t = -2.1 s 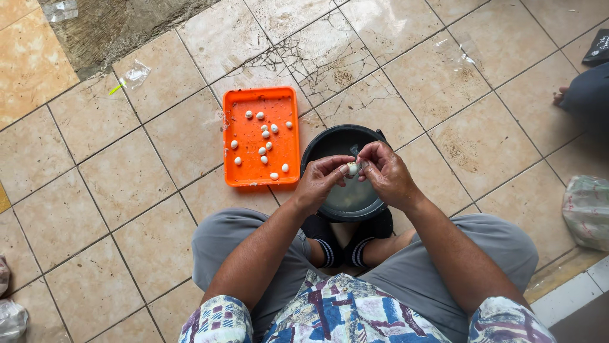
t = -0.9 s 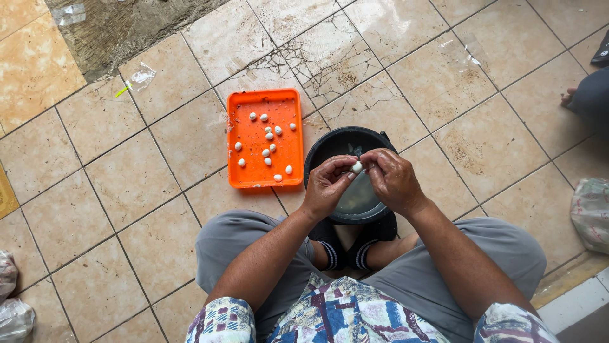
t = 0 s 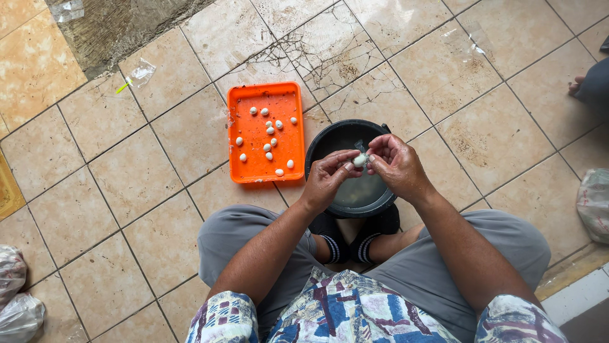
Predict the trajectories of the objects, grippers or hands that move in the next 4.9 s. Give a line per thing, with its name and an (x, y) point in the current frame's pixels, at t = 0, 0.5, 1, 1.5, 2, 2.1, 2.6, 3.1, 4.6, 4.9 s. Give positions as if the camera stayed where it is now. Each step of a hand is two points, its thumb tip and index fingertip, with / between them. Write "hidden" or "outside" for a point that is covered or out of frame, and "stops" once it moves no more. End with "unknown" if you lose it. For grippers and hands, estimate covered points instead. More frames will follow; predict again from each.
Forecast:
small quail egg: (360, 161) (355, 161) (349, 157) (351, 160) (352, 160) (352, 161) (354, 160) (353, 160) (334, 150) (273, 135)
left hand: (353, 168)/(358, 155) (344, 160)/(350, 149) (353, 164)/(355, 152) (357, 168)/(356, 152) (357, 168)/(355, 150) (359, 170)/(357, 153) (359, 169)/(358, 154) (355, 166)/(360, 150) (336, 153)/(343, 134) (263, 113)/(271, 116)
right hand: (370, 156)/(369, 147) (366, 158)/(365, 152) (364, 163)/(363, 155) (358, 162)/(356, 155) (359, 160)/(358, 154) (359, 160)/(360, 153) (364, 156)/(364, 149) (371, 155)/(367, 150) (373, 141)/(369, 140) (354, 141)/(348, 142)

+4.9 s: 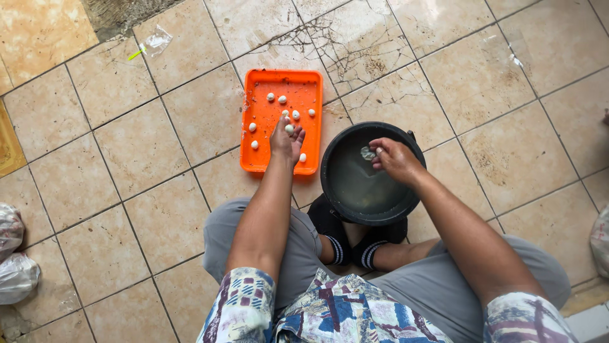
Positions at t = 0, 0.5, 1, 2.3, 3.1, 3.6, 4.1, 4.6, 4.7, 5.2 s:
small quail egg: (289, 129) (269, 147) (252, 164) stops
left hand: (281, 103)/(289, 107) (283, 95)/(280, 102) (366, 168)/(367, 164) (369, 187)/(371, 176) (369, 187)/(371, 174) (370, 192)/(373, 178) (369, 195)/(373, 180) (372, 197)/(377, 181) (373, 197)/(379, 180) (370, 200)/(376, 184)
right hand: (373, 145)/(367, 144) (364, 169)/(364, 169) (371, 171)/(366, 167) (370, 183)/(361, 175) (408, 174)/(404, 170) (403, 179)/(393, 166) (412, 170)/(406, 160) (410, 168)/(407, 162) (412, 167)/(407, 163) (404, 169)/(407, 163)

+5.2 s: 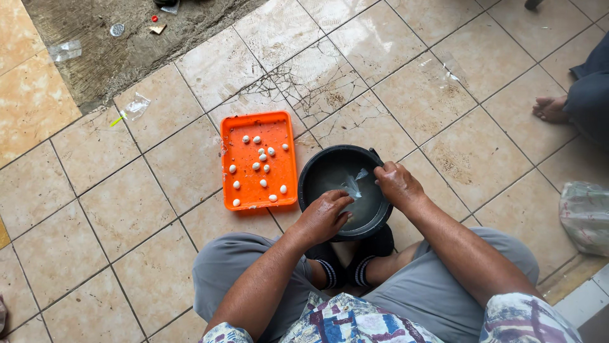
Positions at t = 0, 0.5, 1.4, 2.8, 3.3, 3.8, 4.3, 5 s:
left hand: (350, 215)/(352, 200) (348, 209)/(349, 195) (347, 190)/(348, 182) (347, 189)/(350, 177) (337, 185)/(344, 175) (346, 195)/(349, 179) stops
right hand: (377, 182)/(379, 176) (380, 177)/(375, 170) (352, 189)/(348, 179) (356, 184)/(356, 179) (361, 179)/(359, 177) (352, 190)/(352, 184) (358, 188)/(357, 184) (354, 190)/(353, 184)

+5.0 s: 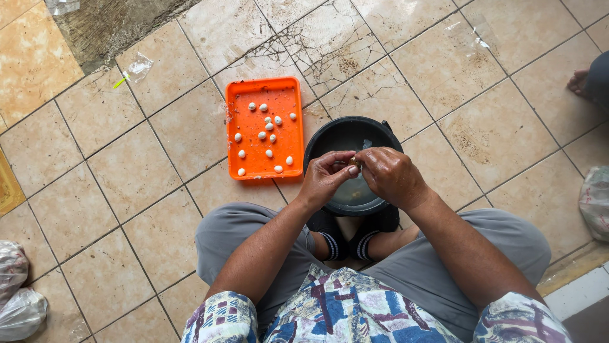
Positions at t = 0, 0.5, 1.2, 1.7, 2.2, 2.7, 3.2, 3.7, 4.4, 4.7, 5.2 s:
left hand: (354, 169)/(355, 154) (351, 167)/(358, 153) (341, 155)/(350, 148) (347, 162)/(350, 151) (354, 170)/(353, 160) (345, 164)/(354, 149) (340, 158)/(346, 154) (347, 160)/(349, 154) (353, 166)/(350, 156) (353, 166)/(352, 158) (347, 162)/(351, 152)
right hand: (361, 164)/(361, 158) (364, 158)/(366, 154) (378, 145)/(375, 143) (358, 159)/(356, 151) (364, 159)/(364, 152) (369, 160)/(367, 153) (372, 149)/(368, 147) (356, 159)/(355, 155) (359, 163)/(356, 149) (359, 160)/(360, 151) (360, 163)/(359, 153)

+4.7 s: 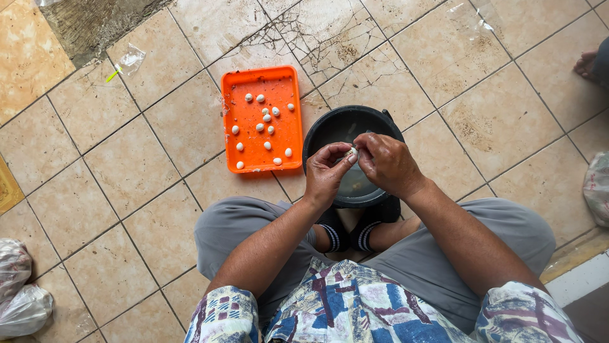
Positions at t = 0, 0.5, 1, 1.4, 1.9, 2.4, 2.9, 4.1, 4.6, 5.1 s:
small quail egg: (352, 154) (349, 153) (348, 147) (351, 153) (350, 151) (345, 149) (346, 150) hidden (256, 151) (256, 151)
left hand: (353, 157)/(351, 149) (347, 153)/(351, 142) (344, 148)/(347, 137) (350, 154)/(353, 146) (345, 150)/(352, 142) (344, 150)/(343, 143) (346, 153)/(343, 143) (257, 131)/(261, 138) (336, 103)/(334, 89) (354, 173)/(353, 157)
right hand: (359, 151)/(360, 142) (360, 154)/(359, 144) (372, 138)/(367, 132) (360, 150)/(356, 145) (370, 142)/(366, 138) (353, 152)/(354, 147) (358, 151)/(352, 143) (349, 150)/(341, 147) (331, 156)/(326, 146) (356, 163)/(348, 155)

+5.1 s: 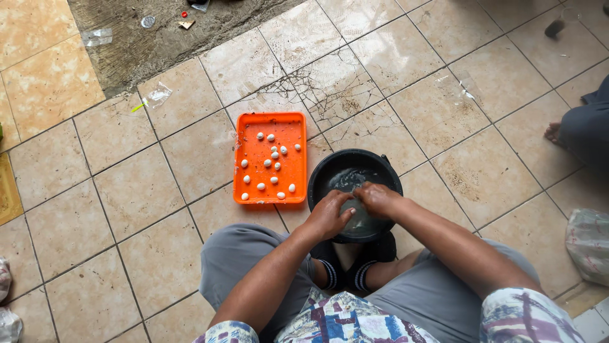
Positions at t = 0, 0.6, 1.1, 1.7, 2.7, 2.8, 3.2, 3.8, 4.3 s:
left hand: (354, 211)/(353, 197) (349, 217)/(354, 207) (359, 224)/(362, 204) (357, 227)/(361, 207) (355, 224)/(358, 206) stops
right hand: (356, 202)/(348, 194) (379, 199)/(377, 195) (384, 191)/(375, 184) (385, 192)/(380, 185) (392, 188)/(388, 187) (393, 189)/(389, 188) (388, 186)/(387, 184) (387, 186)/(390, 179) (387, 184)/(384, 177)

